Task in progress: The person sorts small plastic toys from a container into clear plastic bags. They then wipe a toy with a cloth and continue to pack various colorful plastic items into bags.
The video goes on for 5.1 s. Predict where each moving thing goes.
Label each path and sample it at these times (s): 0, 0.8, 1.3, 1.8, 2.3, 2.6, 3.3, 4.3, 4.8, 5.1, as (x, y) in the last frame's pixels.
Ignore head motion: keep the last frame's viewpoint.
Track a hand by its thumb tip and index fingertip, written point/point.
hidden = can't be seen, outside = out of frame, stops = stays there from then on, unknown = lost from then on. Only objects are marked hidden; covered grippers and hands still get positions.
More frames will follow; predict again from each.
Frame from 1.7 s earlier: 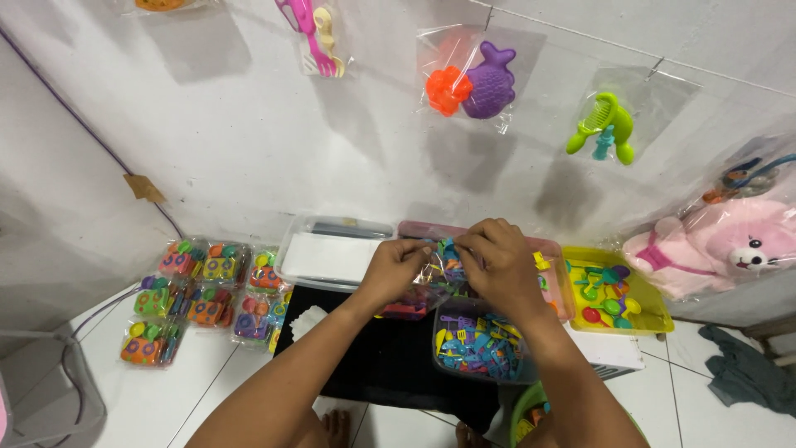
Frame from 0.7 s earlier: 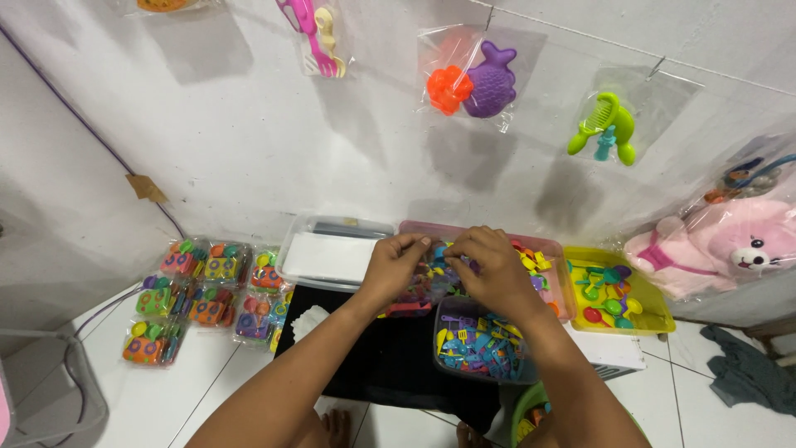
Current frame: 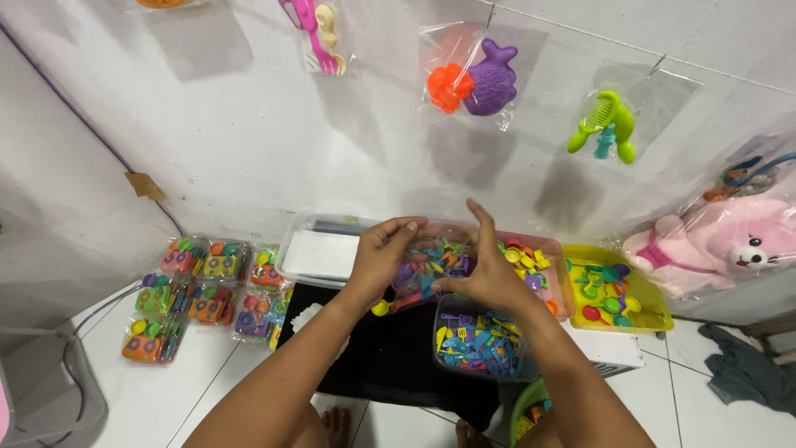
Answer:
clear plastic bag with pink toy stove: (425, 266) (419, 251) (391, 237) (388, 239) (396, 238) (411, 253) (438, 265) (438, 262) stops
small yellow toy pan: (381, 307) (381, 307) (374, 307) (375, 309) (377, 311) (444, 240) (455, 236) (447, 275) (449, 260) (452, 251)
small blue toy pot: (425, 284) (411, 266) (382, 257) (383, 264) (387, 268) (396, 275) (434, 289) (438, 292) (445, 278) (450, 273)
left hand: (413, 224)/(425, 221) (404, 234)/(408, 224) (376, 220)/(379, 214) (374, 226)/(379, 216) (377, 227)/(382, 219) (392, 238)/(398, 231) (430, 251)/(436, 244) (423, 240)/(429, 238) (426, 243)/(421, 211) (427, 286)/(430, 255)
right hand: (431, 292)/(472, 201) (430, 273)/(437, 233) (381, 316)/(381, 312) (389, 308)/(380, 304) (382, 308)/(378, 303) (460, 247)/(465, 238) (462, 231)/(471, 234) (457, 236)/(490, 189) (452, 262)/(461, 261) (455, 251)/(457, 241)

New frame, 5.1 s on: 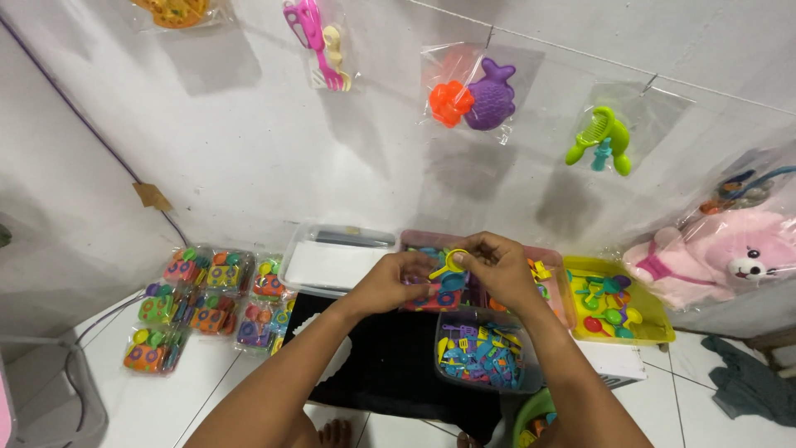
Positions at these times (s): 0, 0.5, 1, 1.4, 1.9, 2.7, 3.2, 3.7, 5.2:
clear plastic bag with pink toy stove: (443, 268) (444, 261) (448, 263) (447, 266) (446, 264) (450, 262) (446, 259) (447, 244) (445, 255)
small yellow toy pan: (455, 260) (447, 257) (444, 264) (448, 269) (446, 267) (450, 262) (442, 255) (440, 240) (429, 249)
small blue toy pot: (453, 283) (454, 279) (459, 283) (462, 286) (461, 283) (467, 277) (464, 264) (465, 247) (453, 254)
left hand: (430, 295)/(433, 264) (432, 290)/(436, 268) (437, 294)/(440, 275) (435, 310)/(446, 282) (428, 303)/(442, 279) (425, 268)/(435, 262) (418, 255)/(428, 251) (438, 265)/(435, 235) (446, 272)/(437, 246)
right hand: (458, 260)/(460, 251) (459, 261)/(463, 250) (451, 260)/(457, 252) (458, 266)/(459, 256) (453, 263)/(455, 251) (463, 248)/(461, 242) (458, 250)/(463, 232) (448, 265)/(464, 232) (463, 243)/(467, 243)

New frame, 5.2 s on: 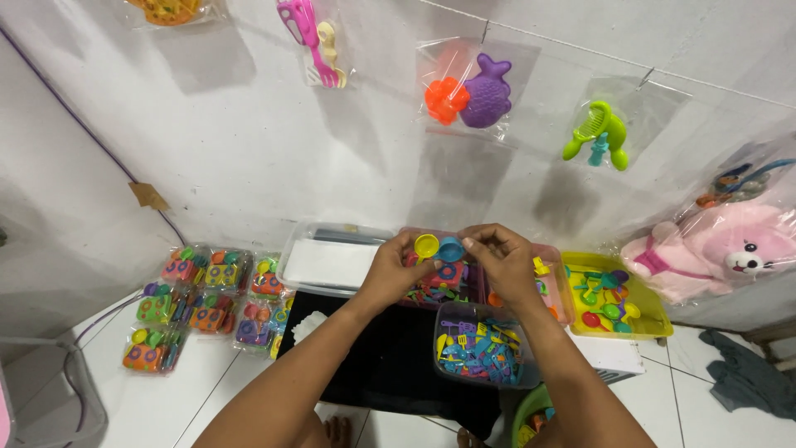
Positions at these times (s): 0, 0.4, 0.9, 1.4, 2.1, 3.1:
clear plastic bag with pink toy stove: (443, 251) (445, 251) (444, 252) (441, 251) (432, 260) (436, 271)
left hand: (443, 268)/(435, 242) (444, 265)/(438, 243) (433, 242)/(436, 243) (422, 236)/(422, 237) (410, 239)/(412, 224) (423, 251)/(414, 234)

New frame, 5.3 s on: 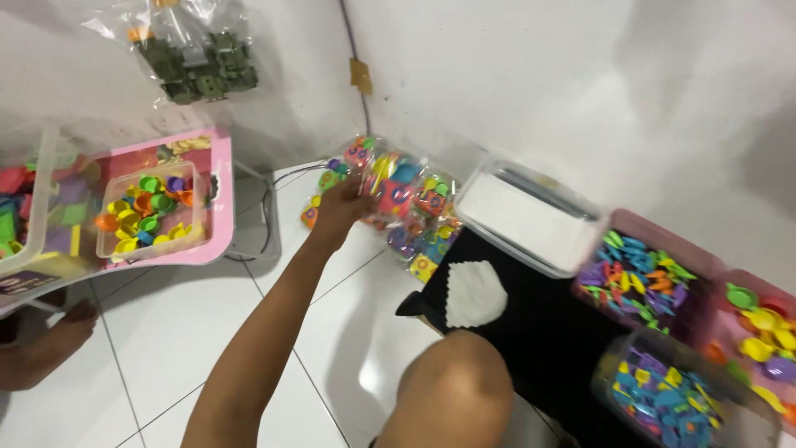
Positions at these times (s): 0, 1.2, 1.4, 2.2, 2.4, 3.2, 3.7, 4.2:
clear plastic bag with pink toy stove: (393, 189) (342, 258) (337, 249) (398, 260) stops
small yellow toy pan: (384, 165) (345, 250) (339, 239) (406, 254) stops
small blue toy pot: (405, 173) (355, 259) (349, 246) (413, 263) stops
light grey wiping cloth: (474, 294) (474, 294) (474, 294) (487, 323) (581, 302) outside (757, 301) (779, 316)
left hand: (375, 199)/(368, 182) (331, 268)/(322, 259) (329, 263)/(316, 251) (488, 301)/(489, 286) (564, 299)/(575, 295) (781, 345)/(768, 322) (742, 270)/(725, 252) (734, 289)/(730, 285)
right hand: (738, 369)/(714, 357) (426, 381)/(433, 380) (418, 382)/(428, 375) (706, 335)/(729, 359) (714, 360)/(730, 339) (786, 366)/outside outside outside

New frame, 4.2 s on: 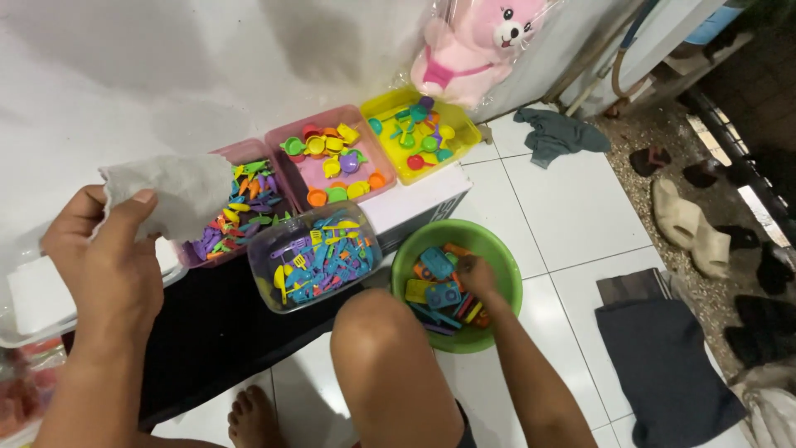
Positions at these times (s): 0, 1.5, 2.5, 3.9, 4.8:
light grey wiping cloth: (170, 193) (234, 203) (236, 210) (208, 207) (203, 131)
orange toy stove with blue burners: hidden hidden (427, 198) hidden (130, 216)
left hand: (137, 203)/(135, 202) (204, 185)/(199, 171) (185, 209)/(169, 210) (31, 211)/(115, 192) (64, 203)/(132, 198)
right hand: (459, 268)/(456, 268) (420, 280)/(431, 261) (447, 193)/(447, 194) (144, 176)/(129, 172) (171, 199)/(115, 185)

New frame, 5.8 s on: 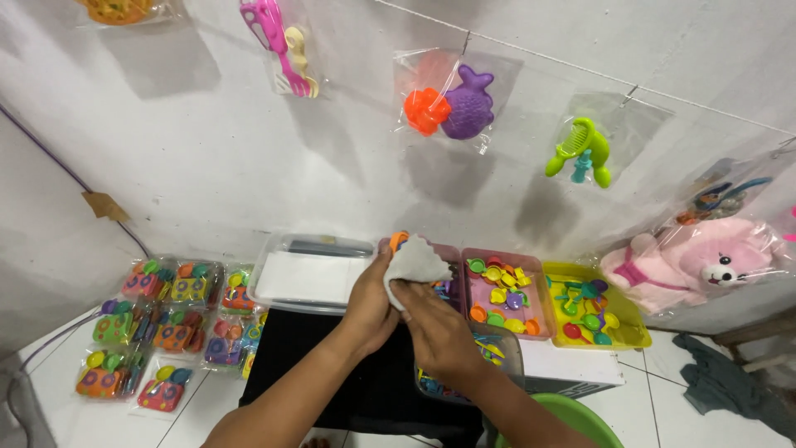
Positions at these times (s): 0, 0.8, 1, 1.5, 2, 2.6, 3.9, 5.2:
light grey wiping cloth: (415, 265) (426, 253) (427, 259) (433, 244) (416, 260) (425, 248) (413, 257) (431, 247)
orange toy stove with blue burners: (399, 246) (394, 256) (395, 255) (427, 267) (422, 273) (415, 281) (394, 270) (397, 274)
left hand: (382, 249)/(413, 251) (373, 247)/(397, 235) (376, 244)/(397, 229) (422, 266)/(430, 254) (365, 240)/(412, 240) (404, 253)/(425, 250) (377, 246)/(395, 236) (385, 244)/(407, 251)
right hand: (409, 315)/(394, 285) (421, 299)/(406, 272) (418, 305)/(408, 273) (455, 280)/(445, 252) (411, 316)/(398, 282) (437, 279)/(430, 251) (415, 291)/(395, 277) (423, 284)/(416, 255)

